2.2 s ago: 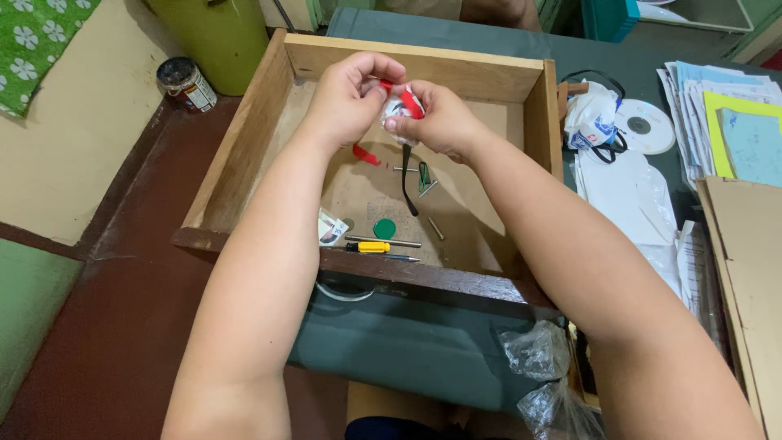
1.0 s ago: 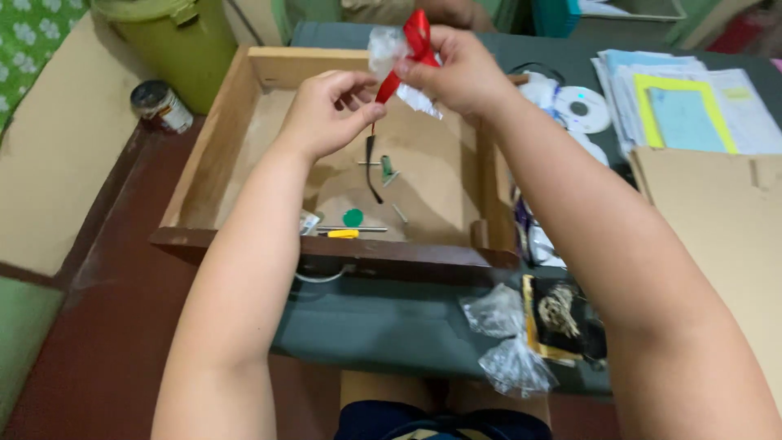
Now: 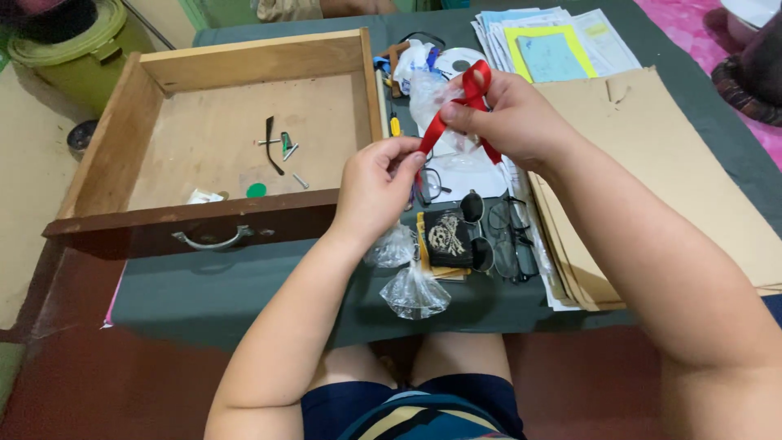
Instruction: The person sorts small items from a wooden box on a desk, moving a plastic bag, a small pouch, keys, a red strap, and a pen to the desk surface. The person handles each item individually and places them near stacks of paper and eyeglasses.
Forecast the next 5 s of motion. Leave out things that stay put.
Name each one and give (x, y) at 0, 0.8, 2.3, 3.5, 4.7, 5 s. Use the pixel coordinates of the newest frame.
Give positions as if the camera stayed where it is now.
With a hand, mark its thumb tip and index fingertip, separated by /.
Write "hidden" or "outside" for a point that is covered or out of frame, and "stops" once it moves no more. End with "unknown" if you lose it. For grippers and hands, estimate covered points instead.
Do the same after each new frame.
red ribbon with crumpled clear plastic: (452, 104) (456, 108) (483, 40) (462, 62) (444, 63) (444, 63)
left hand: (421, 154)/(427, 149) (450, 136)/(439, 109) (467, 172)/(451, 134) (469, 191)/(461, 158) (461, 168)/(465, 137) (416, 138)/(430, 119)
right hand: (444, 110)/(442, 98) (435, 117)/(444, 110) (467, 41)/(467, 41) (463, 63)/(468, 59) (416, 48)/(414, 29) (362, 98)/(354, 81)

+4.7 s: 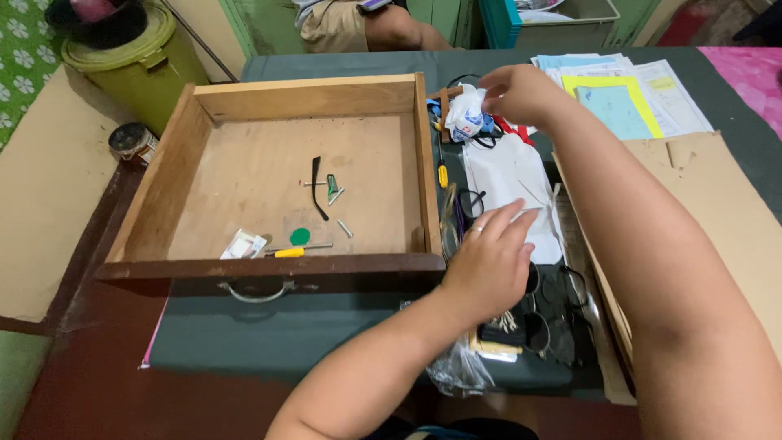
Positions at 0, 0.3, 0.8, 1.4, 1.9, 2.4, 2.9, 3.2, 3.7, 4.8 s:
short metal pin: (345, 229) (345, 229) (345, 229) hidden hidden (356, 229) (357, 229) (355, 234) (354, 235) (353, 208)
left hand: (529, 247)/(535, 215) (497, 234)/(515, 215) (304, 188)/(309, 181) (306, 244)/(301, 233) (295, 244)/(295, 240) (294, 255)/(293, 251) (297, 260)/(294, 253) (298, 263)/(294, 256) stops
right hand: (482, 106)/(479, 84) (423, 159)/(415, 139) (353, 215)/(347, 205) (357, 254)/(343, 246) (366, 249)/(362, 239) (361, 240)/(366, 237) (365, 235)/(369, 235) (366, 238)/(368, 238) (367, 238)/(368, 241) (363, 212)/(368, 212)

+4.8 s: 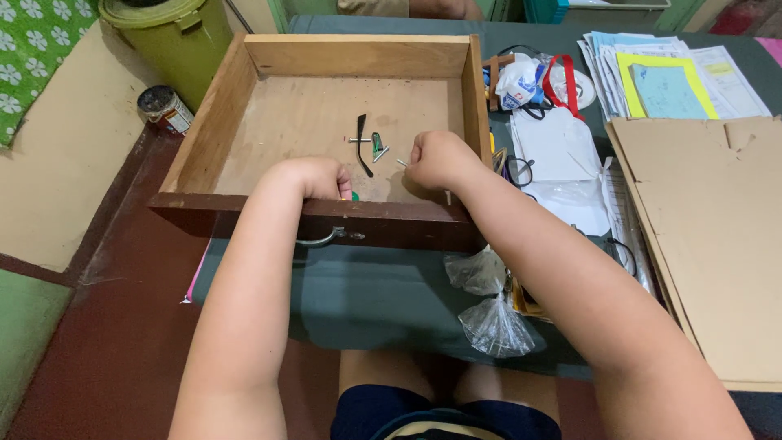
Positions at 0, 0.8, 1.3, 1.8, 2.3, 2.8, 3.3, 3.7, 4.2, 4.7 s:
yellow-handled screwdriver: hidden hidden (341, 191) (341, 191) (341, 191) hidden hidden hidden (348, 177) hidden
long metal rod: hidden (368, 162) (362, 140) (383, 170) (381, 173) (370, 199) (375, 200) (378, 201) (377, 194) (380, 195)
short metal pin: (402, 163) (405, 152) (407, 139) (405, 146) (404, 153) (401, 173) (402, 179) (401, 179) (394, 174) (394, 175)
left hand: (345, 216)/(342, 207) (351, 172)/(349, 190) (354, 151)/(355, 153) (365, 166)/(370, 164) (336, 203)/(333, 192) (341, 210)/(336, 206) (352, 209)/(341, 204) (349, 205)/(343, 205) (355, 186)/(351, 192) (350, 189)/(350, 181)
right hand: (413, 166)/(417, 168) (414, 157)/(410, 156) (412, 143)/(408, 150) (383, 178)/(396, 168) (401, 178)/(407, 174) (407, 195)/(412, 187) (408, 208)/(414, 196) (406, 211)/(413, 194) (396, 203)/(404, 191) (401, 201)/(407, 192)

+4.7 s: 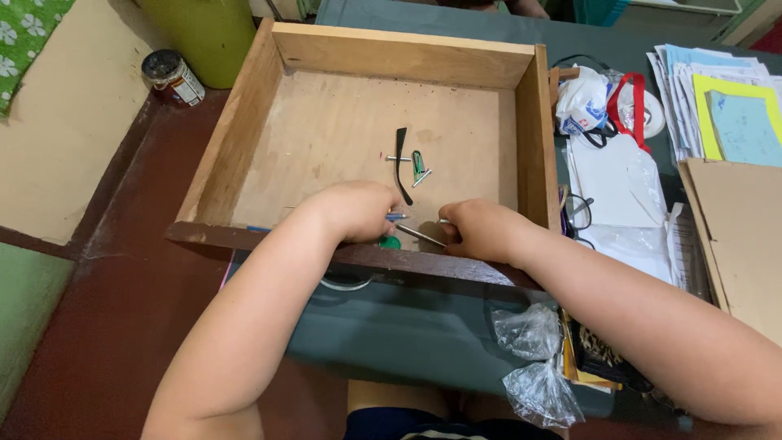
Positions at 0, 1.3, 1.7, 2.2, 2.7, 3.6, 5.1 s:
yellow-handled screwdriver: hidden hidden (419, 164) (585, 267) outside (668, 272) (697, 289)
long metal rod: (422, 236) (432, 191) (476, 173) (571, 227) (689, 275) (633, 312) hidden
short metal pin: (444, 221) (457, 177) (531, 172) (643, 228) (753, 254) (689, 291) (765, 297)
blue-gray pen: (395, 216) (397, 144) (422, 157) (585, 242) (617, 255) (654, 270) (714, 265)
left hand: (391, 231)/(390, 219) (399, 153)/(396, 147) (440, 155)/(437, 148) (594, 237)/(590, 225) outside (677, 262)/(670, 241) (694, 303)/(669, 253)
right hand: (448, 249)/(454, 237) (454, 191)/(456, 192) (499, 198)/(515, 194) (590, 250)/(628, 247) (676, 283)/(729, 276) (652, 319)/(680, 310) (705, 303)/(742, 313)

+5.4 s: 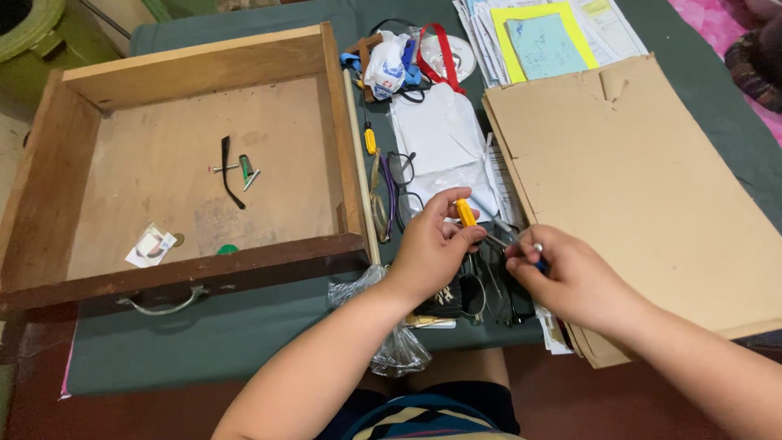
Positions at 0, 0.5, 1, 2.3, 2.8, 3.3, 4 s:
yellow-handled screwdriver: (467, 216) (444, 196) (430, 193) (403, 189) (404, 161) (397, 118) (381, 135)
long metal rod: (495, 241) (490, 241) (450, 197) hidden (421, 154) (410, 119) hidden
short metal pin: (538, 248) (553, 220) (496, 234) hidden hidden hidden hidden
blue-gray pen: (518, 243) (492, 193) (433, 204) (409, 180) (406, 144) (405, 119) (394, 146)
left hand: (482, 231)/(464, 192) (457, 206)/(438, 181) (442, 198)/(435, 189) (429, 184)/(412, 162) (424, 172)/(432, 178) (434, 202)/(386, 166) (438, 220)/(400, 173)
right hand: (504, 265)/(523, 260) (510, 231)/(538, 240) (474, 245)/(495, 253) (443, 188)/(427, 175) (425, 174)/(422, 194) (406, 135)/(405, 152) (409, 146)/(410, 139)

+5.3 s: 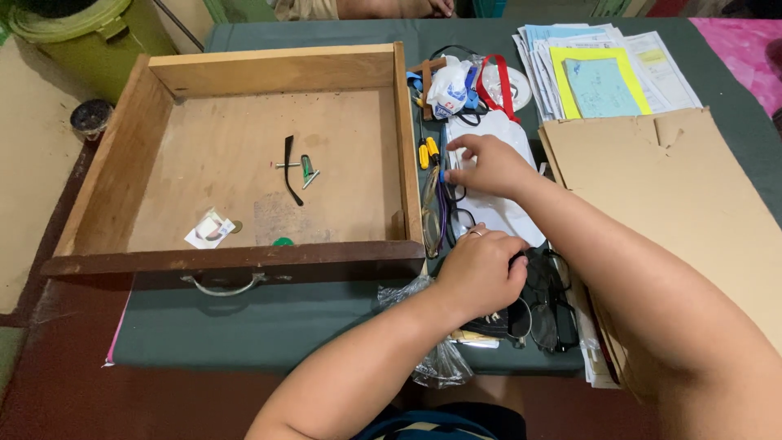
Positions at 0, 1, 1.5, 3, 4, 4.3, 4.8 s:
small packet of ID photos: (209, 229) (209, 229) (209, 229) (209, 229) (226, 218) (227, 192) (214, 150)
long blue stick: hidden (184, 246) (184, 246) hidden (263, 232) (283, 227) (283, 227)
left hand: (524, 261)/(526, 249) (517, 261)/(506, 233) (514, 258)/(503, 230) (224, 219)/(219, 207) (213, 218)/(218, 207) (216, 198)/(221, 196) (206, 156)/(204, 153)
right hand: (446, 174)/(448, 152) (453, 178)/(447, 160) (464, 175)/(452, 153) (281, 213)/(284, 214) (292, 208)/(287, 204) (296, 136)/(281, 131) (272, 151)/(292, 149)

